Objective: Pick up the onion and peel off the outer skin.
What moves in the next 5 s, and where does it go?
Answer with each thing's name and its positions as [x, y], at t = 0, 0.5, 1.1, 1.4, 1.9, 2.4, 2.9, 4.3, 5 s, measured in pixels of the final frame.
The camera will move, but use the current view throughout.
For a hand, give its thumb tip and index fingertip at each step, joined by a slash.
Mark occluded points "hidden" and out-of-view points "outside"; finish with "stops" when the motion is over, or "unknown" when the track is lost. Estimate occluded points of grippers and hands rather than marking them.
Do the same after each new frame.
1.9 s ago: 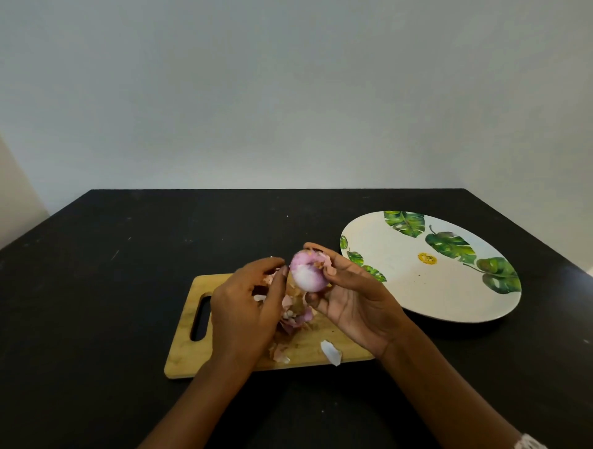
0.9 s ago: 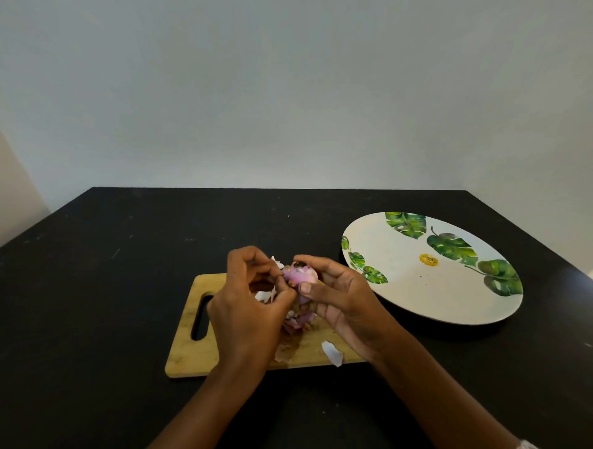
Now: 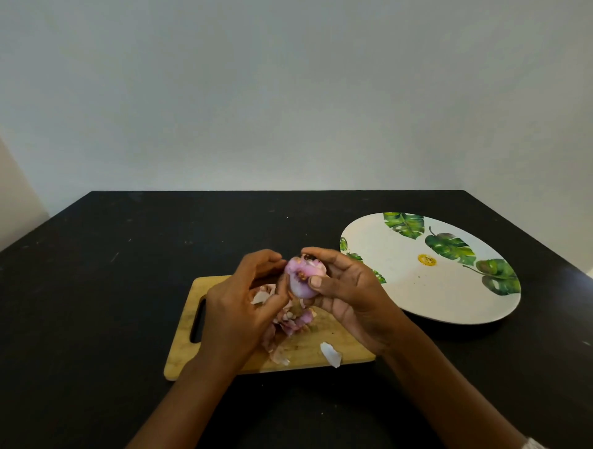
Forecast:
left hand: [292, 277]/[280, 246] [285, 287]/[276, 274] [289, 275]/[279, 257] [292, 275]/[281, 253] [278, 279]/[250, 267] [286, 268]/[280, 256] [291, 282]/[293, 264] [283, 279]/[283, 266] [282, 271]/[284, 259]
right hand: [310, 279]/[300, 253] [301, 295]/[294, 263] [308, 285]/[300, 256] [313, 286]/[303, 252] [319, 288]/[294, 254] [311, 281]/[305, 250] [307, 288]/[303, 253] [311, 283]/[285, 265] [316, 276]/[290, 264]

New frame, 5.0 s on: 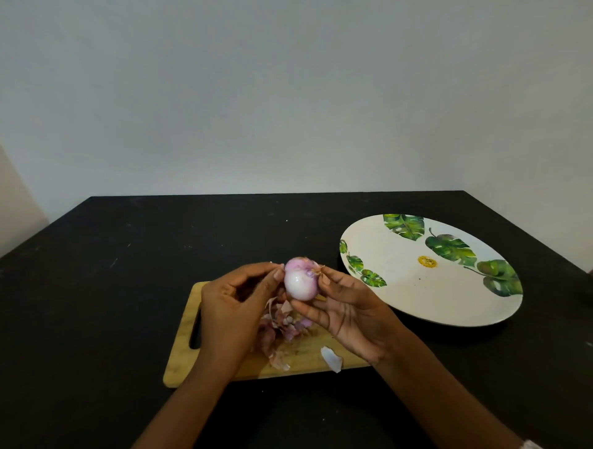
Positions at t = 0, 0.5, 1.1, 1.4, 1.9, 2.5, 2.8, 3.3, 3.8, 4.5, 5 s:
small red onion: [301, 280] [298, 282] [304, 280] [306, 282] [304, 285] [305, 299] [304, 299] [293, 296] [300, 296] [298, 301] [304, 293]
left hand: [281, 275]/[283, 263] [276, 278]/[274, 272] [282, 280]/[287, 263] [291, 281]/[292, 264] [287, 283]/[285, 261] [298, 296]/[293, 269] [302, 294]/[285, 276] [280, 280]/[272, 268] [293, 287]/[291, 268] [284, 283]/[273, 270] [294, 278]/[289, 268]
right hand: [315, 280]/[288, 268] [310, 286]/[287, 276] [319, 283]/[290, 265] [311, 279]/[289, 265] [307, 285]/[291, 269] [294, 291]/[295, 271] [297, 296]/[297, 266] [296, 297]/[296, 262] [303, 287]/[302, 264] [300, 297]/[294, 266] [305, 284]/[302, 266]

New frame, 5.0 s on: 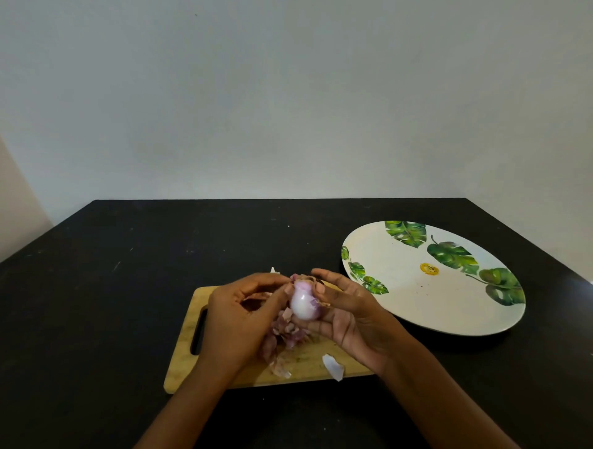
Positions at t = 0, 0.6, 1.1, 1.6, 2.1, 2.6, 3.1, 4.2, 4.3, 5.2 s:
left hand: [297, 285]/[291, 275] [289, 297]/[293, 281] [283, 291]/[281, 282] [302, 302]/[301, 280] [303, 297]/[294, 284] [295, 294]/[265, 299] [255, 276]/[239, 278] [298, 297]/[288, 285] [298, 299]/[290, 281] [278, 281]/[264, 271]
right hand: [308, 291]/[304, 273] [307, 301]/[294, 282] [327, 306]/[295, 288] [315, 284]/[301, 284] [303, 296]/[295, 279] [298, 299]/[301, 276] [306, 294]/[301, 273] [307, 297]/[303, 280] [298, 295]/[300, 280] [311, 300]/[297, 272]

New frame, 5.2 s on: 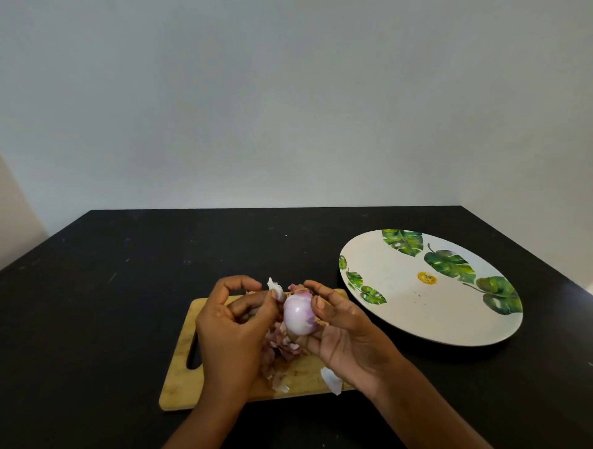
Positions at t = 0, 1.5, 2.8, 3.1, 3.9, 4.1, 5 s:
small red onion: [300, 314] [306, 313] [299, 316] [296, 315] [310, 305] stops
left hand: [275, 293]/[262, 283] [285, 293]/[289, 284] [289, 296]/[269, 271] [270, 295]/[258, 273] [288, 299]/[284, 282] [285, 303]/[282, 288] [279, 300]/[279, 297]
right hand: [309, 314]/[295, 283] [312, 302]/[289, 291] [303, 306]/[289, 290] [305, 309]/[289, 288] [320, 286]/[299, 290] [319, 283]/[296, 291] [314, 293]/[304, 292]

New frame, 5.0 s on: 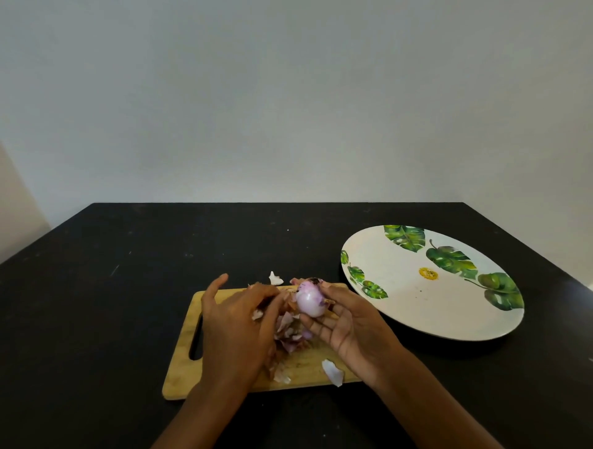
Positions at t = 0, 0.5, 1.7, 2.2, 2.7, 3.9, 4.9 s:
small red onion: [310, 299] [311, 299] [303, 311] [301, 302] [304, 301] stops
left hand: [281, 292]/[281, 290] [281, 289]/[277, 266] [282, 293]/[278, 300] [278, 285]/[280, 279] [294, 289]/[301, 280] [279, 294]/[287, 295] [290, 292]/[289, 289]
right hand: [316, 286]/[306, 286] [316, 285]/[304, 284] [302, 300]/[289, 298] [308, 289]/[289, 285] [309, 288]/[292, 284] [313, 297]/[285, 285] [309, 291]/[295, 286]

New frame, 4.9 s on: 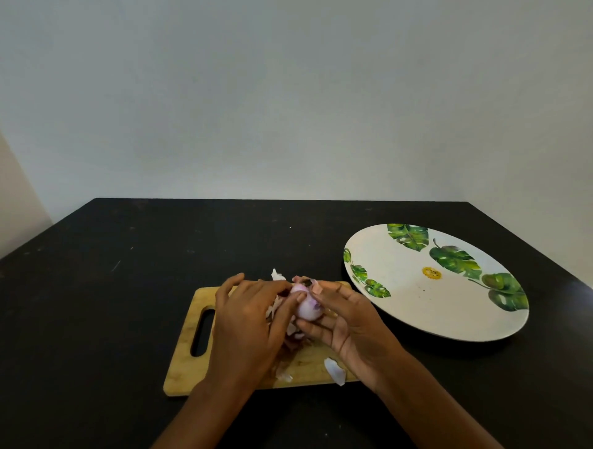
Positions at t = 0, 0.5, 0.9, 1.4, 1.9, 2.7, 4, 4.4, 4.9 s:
small red onion: [308, 303] [306, 310] [310, 315] [309, 317] [304, 316] [311, 311] [319, 333] [317, 338] [314, 327]
left hand: [293, 289]/[292, 286] [291, 294]/[279, 297] [301, 296]/[293, 293] [299, 305]/[308, 300] [293, 307]/[290, 296] [303, 299]/[305, 285] [309, 313]/[301, 310] [305, 323]/[297, 321] [309, 314]/[307, 310]
right hand: [312, 289]/[297, 283] [302, 294]/[299, 295] [310, 289]/[299, 298] [308, 293]/[297, 299] [308, 291]/[291, 295] [313, 281]/[300, 292] [301, 301]/[311, 315] [298, 304]/[309, 319] [305, 293]/[298, 308]

